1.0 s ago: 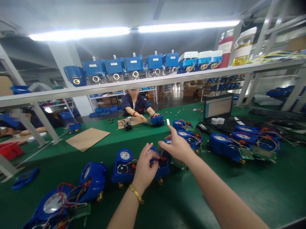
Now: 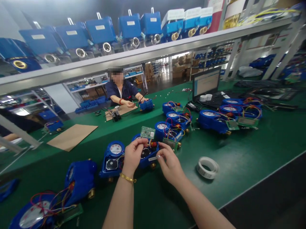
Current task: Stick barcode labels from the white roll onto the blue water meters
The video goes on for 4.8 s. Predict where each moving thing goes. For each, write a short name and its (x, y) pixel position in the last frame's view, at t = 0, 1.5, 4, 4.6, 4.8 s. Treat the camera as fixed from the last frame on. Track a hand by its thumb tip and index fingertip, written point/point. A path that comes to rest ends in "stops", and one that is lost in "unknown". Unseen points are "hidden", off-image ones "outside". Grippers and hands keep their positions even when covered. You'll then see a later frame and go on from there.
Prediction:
blue water meter with circuit board: (146, 151) (145, 149) (150, 140) stops
blue water meter with circuit board: (113, 159) (113, 159) (123, 190) stops
left hand: (143, 144)/(147, 141) (149, 149)/(148, 140) (104, 191)/(112, 189) unknown
right hand: (160, 156)/(157, 158) (157, 155)/(154, 155) (153, 180)/(148, 173) (149, 185)/(154, 192) (150, 184)/(154, 192)

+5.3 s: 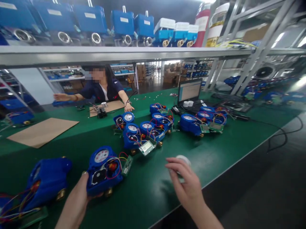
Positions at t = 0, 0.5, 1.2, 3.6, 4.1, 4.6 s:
white roll of barcode labels: (182, 165) (168, 172) (142, 206) hidden hidden (134, 227)
left hand: (88, 174)/(92, 173) (87, 169)/(81, 167) (135, 223)/(137, 226) unknown
right hand: (171, 172)/(165, 169) (175, 178)/(173, 180) (153, 216)/(152, 218) unknown

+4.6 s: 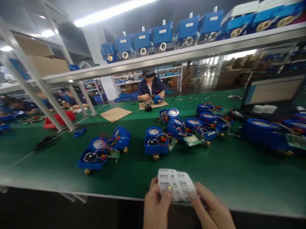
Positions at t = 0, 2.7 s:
right hand: (189, 193)/(183, 195) (192, 199)/(191, 204)

